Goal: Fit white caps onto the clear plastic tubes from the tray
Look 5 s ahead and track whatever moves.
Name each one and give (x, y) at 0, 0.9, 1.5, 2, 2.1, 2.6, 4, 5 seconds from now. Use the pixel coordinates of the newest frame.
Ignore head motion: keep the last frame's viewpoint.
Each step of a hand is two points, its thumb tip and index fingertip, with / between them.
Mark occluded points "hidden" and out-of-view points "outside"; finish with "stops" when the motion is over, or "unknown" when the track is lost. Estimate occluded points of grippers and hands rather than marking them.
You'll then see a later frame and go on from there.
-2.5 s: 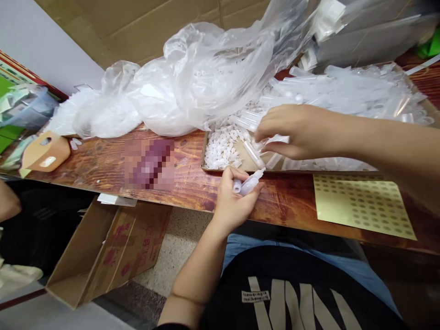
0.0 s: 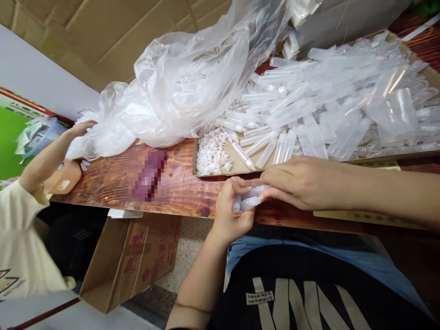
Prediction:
bunch of clear plastic tubes: (249, 199) (208, 190) (219, 184) (229, 188) (230, 187) (233, 190) (223, 196) (224, 191)
left hand: (260, 197)/(246, 199) (220, 193)/(209, 192) (229, 185)/(218, 188) (242, 188)/(229, 189) (243, 189)/(230, 191) (247, 190)/(233, 194) (242, 200)/(230, 181) (236, 190)/(242, 187)
right hand: (261, 190)/(266, 191) (230, 165)/(232, 169) (241, 164)/(234, 165) (246, 173)/(238, 179) (244, 174)/(240, 182) (240, 181)/(246, 184) (257, 140)/(264, 129) (228, 159)/(229, 160)

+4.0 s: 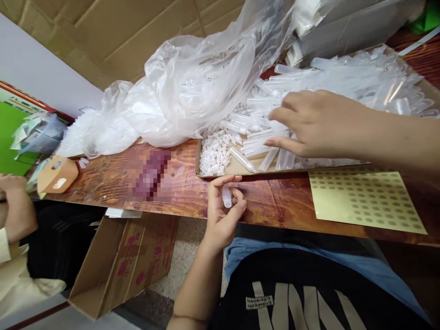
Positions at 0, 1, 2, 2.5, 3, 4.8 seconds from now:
bunch of clear plastic tubes: (227, 195) (228, 191) (239, 179) (239, 184) (240, 188) hidden
left hand: (246, 200)/(234, 181) (241, 190)/(246, 187) (252, 178)/(253, 188) unknown
right hand: (262, 141)/(268, 131) (231, 160)/(231, 160) (231, 145)/(226, 144) (239, 179)/(244, 181) (233, 171)/(235, 175) (264, 177)/(272, 187)

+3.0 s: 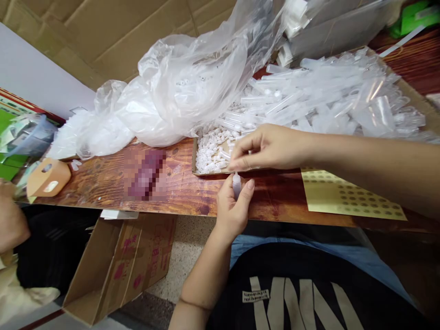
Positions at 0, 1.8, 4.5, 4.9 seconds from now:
right hand: (229, 168)/(232, 172) (260, 173)/(268, 183) (311, 152)/(303, 165) (297, 151)/(291, 159)

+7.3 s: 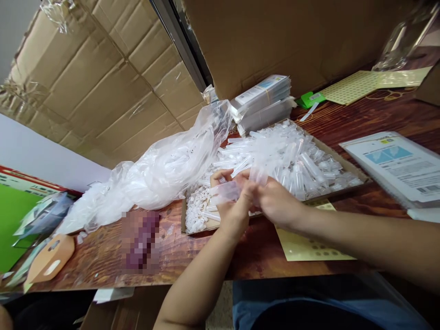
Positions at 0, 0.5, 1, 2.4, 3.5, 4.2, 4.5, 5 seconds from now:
bunch of clear plastic tubes: (237, 186) (244, 189) (228, 244) (199, 240) (195, 246) (187, 251) stops
left hand: (251, 180)/(230, 178) (253, 189)/(262, 178) (243, 241)/(240, 233) (210, 236)/(210, 229) (208, 238)/(206, 235) (189, 238)/(194, 233) (190, 239)/(195, 233) (193, 237)/(196, 231)
right hand: (231, 181)/(238, 183) (246, 212)/(240, 209) (247, 258)/(228, 261) (201, 228)/(198, 227) (195, 238)/(203, 234) (207, 201)/(203, 204) (208, 202)/(203, 206) (207, 209)/(206, 208)

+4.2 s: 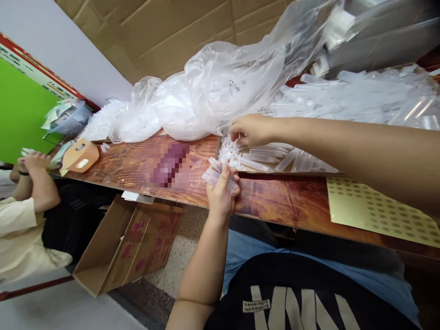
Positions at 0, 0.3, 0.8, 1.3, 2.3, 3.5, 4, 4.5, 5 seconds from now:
bunch of clear plastic tubes: (220, 177) (220, 175) (222, 175) (223, 175) (229, 173) (232, 172) (235, 173) (248, 178) (254, 181)
left hand: (232, 164)/(226, 165) (233, 165)/(228, 165) (235, 164)/(230, 164) (236, 164)/(231, 164) (246, 166)/(241, 170) (251, 166)/(242, 169) (253, 169)/(245, 167) (262, 177)/(254, 176) (265, 181)/(259, 182)
right hand: (240, 142)/(233, 145) (238, 145)/(231, 147) (236, 151)/(233, 150) (241, 145)/(239, 145) (227, 156)/(227, 160) (243, 147)/(239, 150) (242, 141)/(235, 141) (240, 166)/(235, 173) (245, 176)/(243, 178)

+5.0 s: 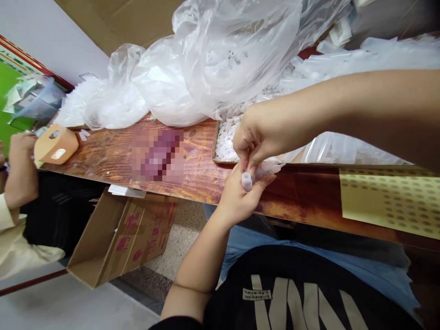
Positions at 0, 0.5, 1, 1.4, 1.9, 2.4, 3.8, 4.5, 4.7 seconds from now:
bunch of clear plastic tubes: (258, 174) (261, 173) (264, 175) (267, 179) (269, 180) (270, 185) (259, 176) (258, 171) (259, 170)
left hand: (273, 174)/(265, 175) (275, 177)/(268, 169) (276, 182)/(258, 160) (267, 189)/(264, 178) (264, 190)/(267, 173) (264, 192)/(262, 180) (260, 190)/(260, 173) (260, 186)/(259, 171) (261, 185)/(257, 170)
right hand: (249, 168)/(247, 171) (241, 130)/(238, 135) (240, 140)/(237, 141) (256, 166)/(255, 171) (254, 172)/(253, 173) (258, 183)/(261, 183) (241, 141)/(237, 138) (295, 158)/(285, 163) (292, 158)/(289, 165)

